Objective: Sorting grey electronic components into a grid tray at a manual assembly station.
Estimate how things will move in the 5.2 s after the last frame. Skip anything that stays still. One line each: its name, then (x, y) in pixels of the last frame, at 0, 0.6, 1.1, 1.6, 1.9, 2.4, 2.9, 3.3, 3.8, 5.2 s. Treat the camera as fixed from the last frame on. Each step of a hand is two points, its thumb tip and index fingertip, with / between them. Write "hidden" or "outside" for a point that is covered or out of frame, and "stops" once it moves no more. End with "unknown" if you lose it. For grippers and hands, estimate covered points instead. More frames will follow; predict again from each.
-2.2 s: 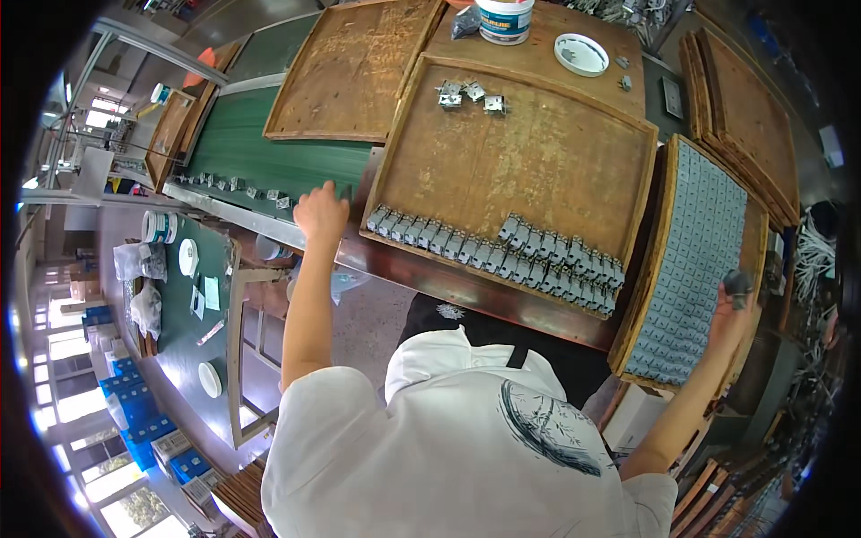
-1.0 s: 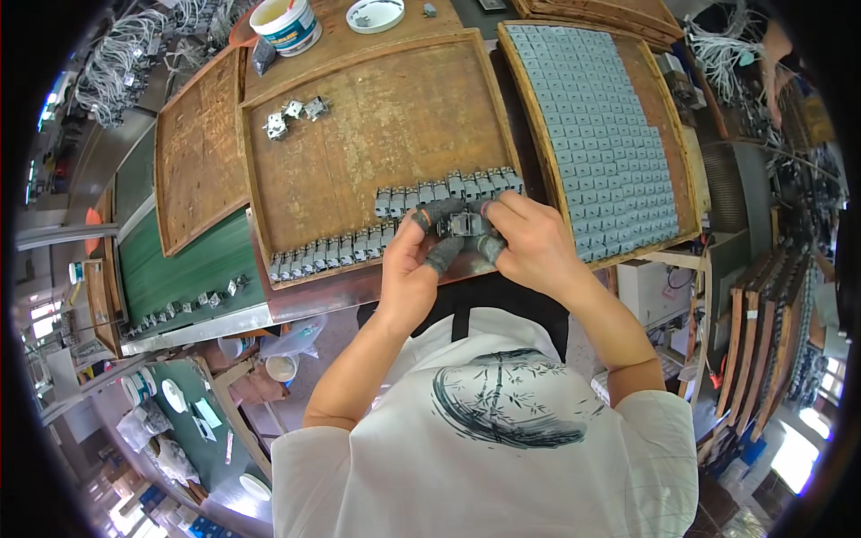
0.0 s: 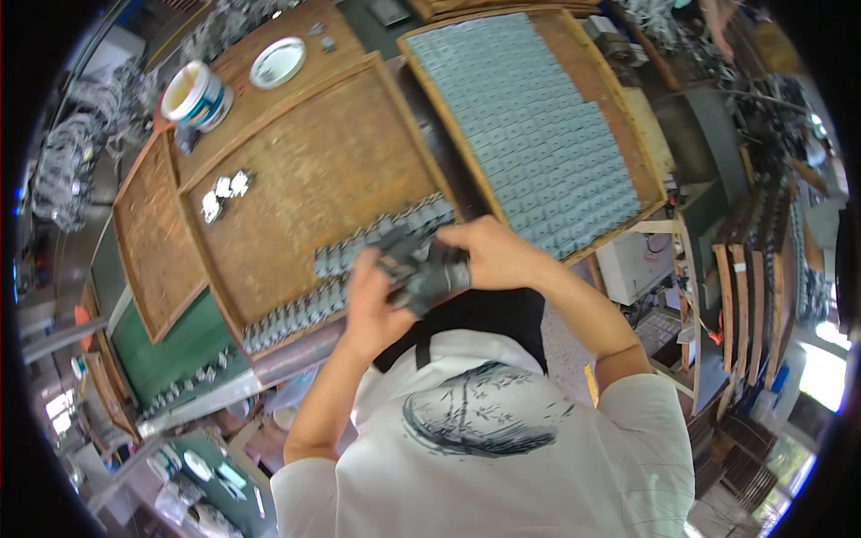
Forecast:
small metal mechanism: (420, 264) (310, 266) (308, 274) (308, 274) (308, 274) (308, 274) (308, 274) (308, 274) hidden hidden
grey cover plate: (426, 266) (314, 269) (309, 277) (309, 277) (309, 277) (309, 277) (309, 277) (309, 277) hidden hidden
small metal mechanism: hidden hidden (227, 345) (251, 311) (347, 306) (387, 281) (418, 285) (266, 280) (319, 257) (298, 280)
grey cover plate: hidden (604, 102) (573, 113) (405, 239) (378, 295) (401, 281) (425, 287) (272, 285) (323, 259) (298, 282)
grey cover plate: hidden hidden hidden hidden hidden hidden hidden hidden (646, 103) (402, 271)
left hand: (410, 283)/(400, 242) (308, 278)/(316, 247) (227, 345)/(222, 346) (255, 329)/(239, 312) (344, 335)/(328, 305) (388, 305)/(354, 261) (417, 306)/(402, 268) (270, 288)/(268, 258) (294, 288)/(293, 256) (381, 306)/(371, 274)
right hand: (448, 255)/(453, 238) (596, 99)/(595, 94) (571, 113)/(562, 102) (385, 277)/(380, 247) (379, 318)/(372, 294) (403, 297)/(398, 275) (421, 296)/(430, 275) (605, 112)/(608, 108) (618, 92)/(618, 85) (405, 283)/(396, 266)

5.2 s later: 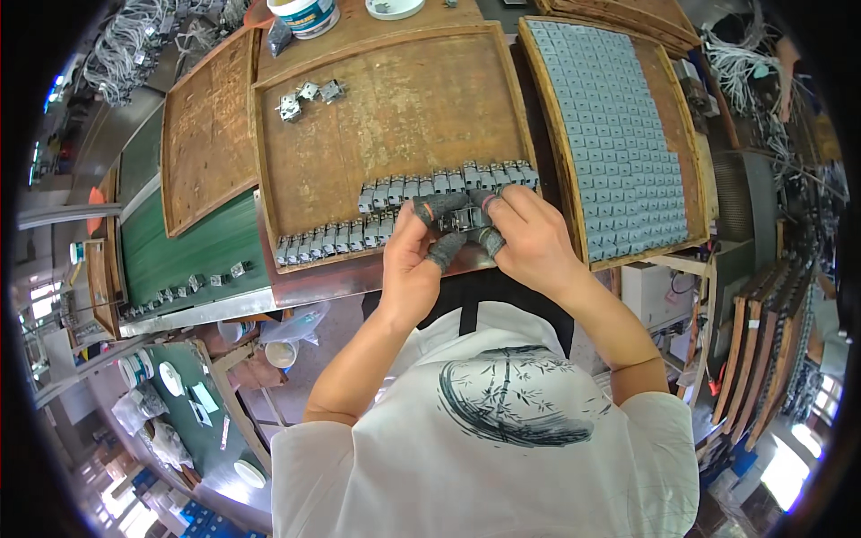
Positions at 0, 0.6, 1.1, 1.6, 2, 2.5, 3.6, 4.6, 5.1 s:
small metal mechanism: (460, 219) (481, 201) (509, 224) (522, 231) (441, 176) (356, 184) (352, 205) stops
grey cover plate: (479, 218) (497, 206) (522, 231) (533, 235) (448, 183) (359, 190) (352, 209) stops
small metal mechanism: hidden hidden hidden hidden hidden hidden (242, 256) (478, 218) (505, 243)
grey cover plate: hidden hidden hidden hidden hidden (685, 170) (554, 158) (495, 218) (513, 246)
left hand: (459, 240)/(463, 203) (479, 239)/(471, 171) (513, 252)/(511, 195) (517, 263)/(529, 205) (426, 201)/(425, 160) (335, 202)/(356, 181) (256, 256)/(249, 247) (478, 251)/(474, 200) (496, 269)/(500, 215)
right hand: (487, 225)/(489, 204) (505, 226)/(504, 199) (509, 248)/(516, 219) (520, 271)/(540, 250) (613, 166)/(613, 153) (685, 160)/(678, 151) (558, 151)/(553, 134) (498, 229)/(501, 211) (494, 262)/(513, 244)

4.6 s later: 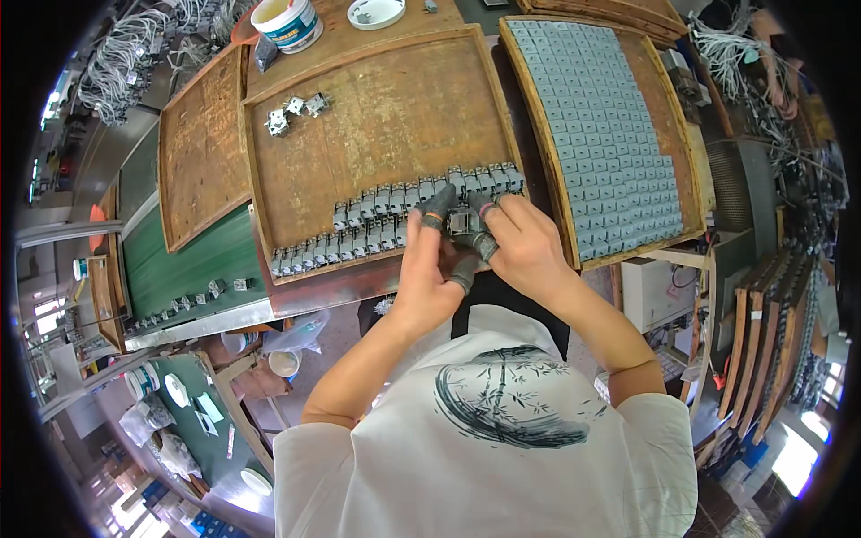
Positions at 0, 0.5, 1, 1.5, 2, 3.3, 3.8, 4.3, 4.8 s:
small metal mechanism: (459, 223) (488, 247) (306, 202) (329, 216) stops
grey cover plate: (475, 222) (495, 250) (310, 209) (331, 221) stops
small metal mechanism: hidden hidden hidden hidden (231, 277) (438, 225) (477, 251) (476, 243) (479, 239)
grey cover plate: hidden hidden hidden (685, 142) (575, 148) (455, 229) (484, 254) (490, 251) (501, 248)
left hand: (465, 255)/(458, 205) (483, 273)/(484, 219) (299, 220)/(305, 186) (320, 229)/(331, 203) (237, 277)/(225, 278) (451, 249)/(436, 191) (492, 269)/(491, 212) (496, 260)/(487, 221) (475, 254)/(483, 222)
right hand: (483, 233)/(485, 215) (481, 266)/(500, 247) (666, 161)/(672, 152) (679, 141)/(683, 135) (570, 147)/(566, 131) (468, 241)/(471, 217) (476, 273)/(479, 245) (485, 258)/(505, 230) (501, 267)/(514, 239)

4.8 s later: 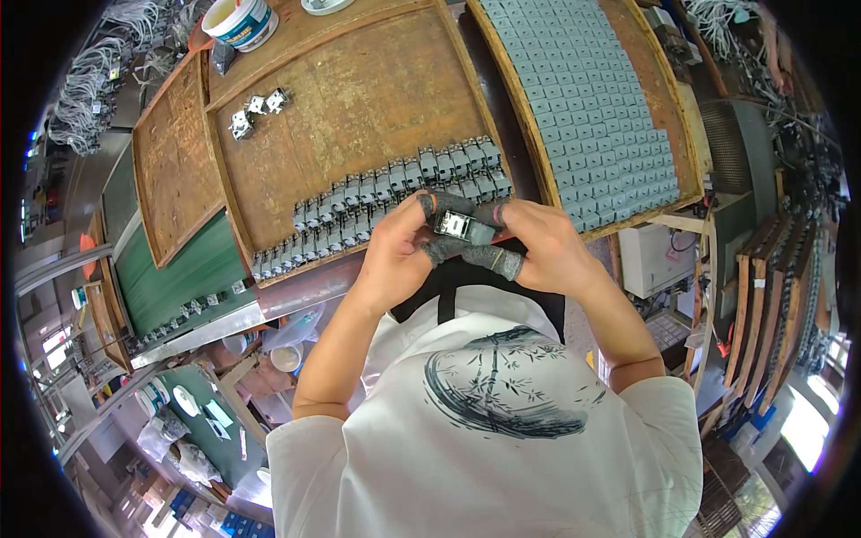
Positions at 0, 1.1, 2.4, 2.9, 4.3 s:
small metal mechanism: (455, 225) (460, 207) (263, 218) (300, 214) (280, 227)
grey cover plate: (479, 233) (469, 213) (268, 222) (304, 218) (281, 230)
grey cover plate: hidden hidden hidden (668, 113) (396, 225)
left hand: (453, 241)/(458, 206) (460, 238)/(457, 179) (262, 227)/(268, 195) (287, 232)/(292, 198) (409, 256)/(384, 199)
right hand: (481, 253)/(493, 223) (492, 230)/(483, 204) (671, 140)/(668, 131) (669, 112)/(666, 98) (429, 226)/(418, 206)

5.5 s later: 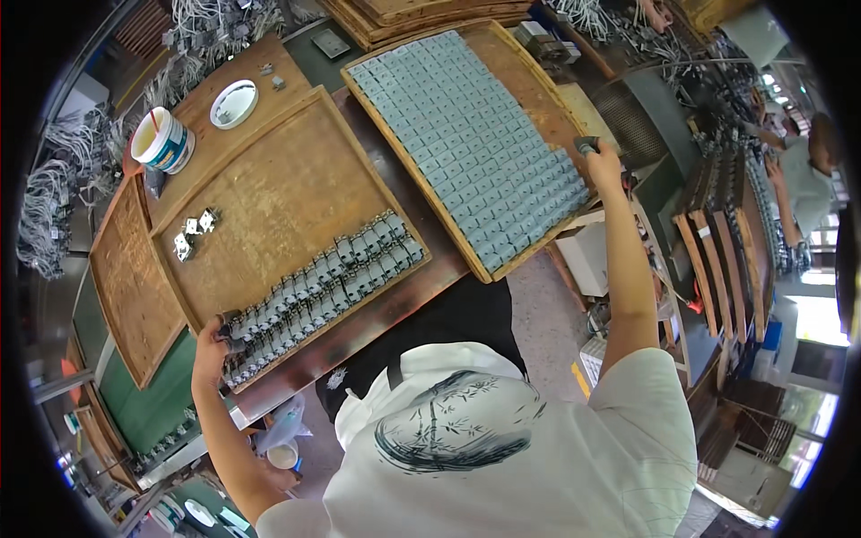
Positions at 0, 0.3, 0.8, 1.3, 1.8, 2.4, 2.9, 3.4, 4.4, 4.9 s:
small metal mechanism: hidden hidden (213, 392) (285, 342) (343, 305) (347, 313) (239, 329) (222, 336) (223, 349) (223, 349)
grey cover plate: (584, 145) (591, 151) (518, 141) (337, 318) (363, 298) (356, 313) (246, 330) (226, 340) (223, 352) (223, 352)
small metal mechanism: hidden hidden hidden hidden hidden hidden hidden hidden (203, 386) (313, 337)
grey cover plate: hidden hidden hidden hidden hidden hidden hidden (582, 158) (427, 212) (345, 320)
left hand: (228, 346)/(233, 317) (228, 331)/(229, 306) (220, 388)/(210, 386) (304, 349)/(285, 320) (355, 323)/(343, 282) (377, 323)/(338, 279) (260, 331)/(238, 304) (220, 356)/(225, 326) (228, 367)/(216, 354) (333, 341)/(315, 306)
right hand: (581, 145)/(581, 140) (593, 152)/(589, 142) (520, 144)/(510, 124) (348, 326)/(346, 294) (381, 301)/(370, 283) (360, 328)/(371, 293) (430, 250)/(427, 226) (577, 156)/(577, 150) (423, 212)/(417, 193) (360, 322)/(351, 296)

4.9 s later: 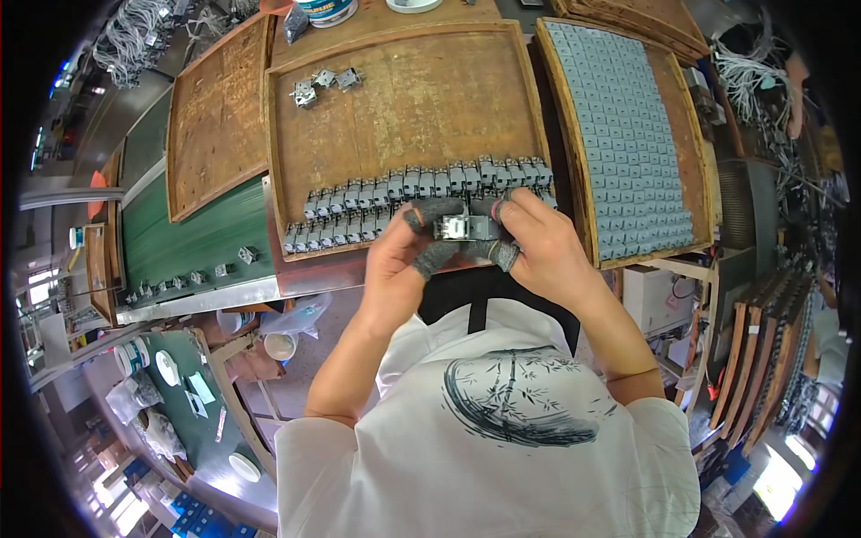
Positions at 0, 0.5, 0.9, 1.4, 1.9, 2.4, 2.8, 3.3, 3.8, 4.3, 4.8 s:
small metal mechanism: (453, 227) (455, 233) (449, 251) (292, 195) (292, 185) (298, 203) stops
grey cover plate: (483, 229) (470, 239) (459, 253) (294, 200) (294, 191) (298, 206) stops
small metal mechanism: hidden hidden hidden hidden hidden (247, 248) (335, 199) (431, 220) (467, 210) (439, 223) (413, 231)
grey cover plate: hidden hidden hidden hidden hidden (707, 200) (511, 187) (467, 219) (484, 211) (449, 226) (426, 235)
left hand: (452, 245)/(453, 202) (475, 255)/(454, 190) (454, 266)/(452, 212) (270, 210)/(287, 186) (269, 205)/(278, 179) (259, 246)/(250, 240) (343, 213)/(331, 183) (431, 241)/(429, 200) (456, 236)/(463, 190) (455, 247)/(435, 186) (432, 253)/(403, 195)
right hand: (485, 240)/(493, 211) (465, 254)/(485, 228) (454, 271)/(467, 246) (680, 198)/(678, 188) (688, 220)/(691, 210) (705, 204)/(704, 190) (520, 181)/(513, 164) (475, 231)/(489, 205) (493, 229)/(492, 204) (435, 242)/(448, 215) (412, 248)/(430, 223)

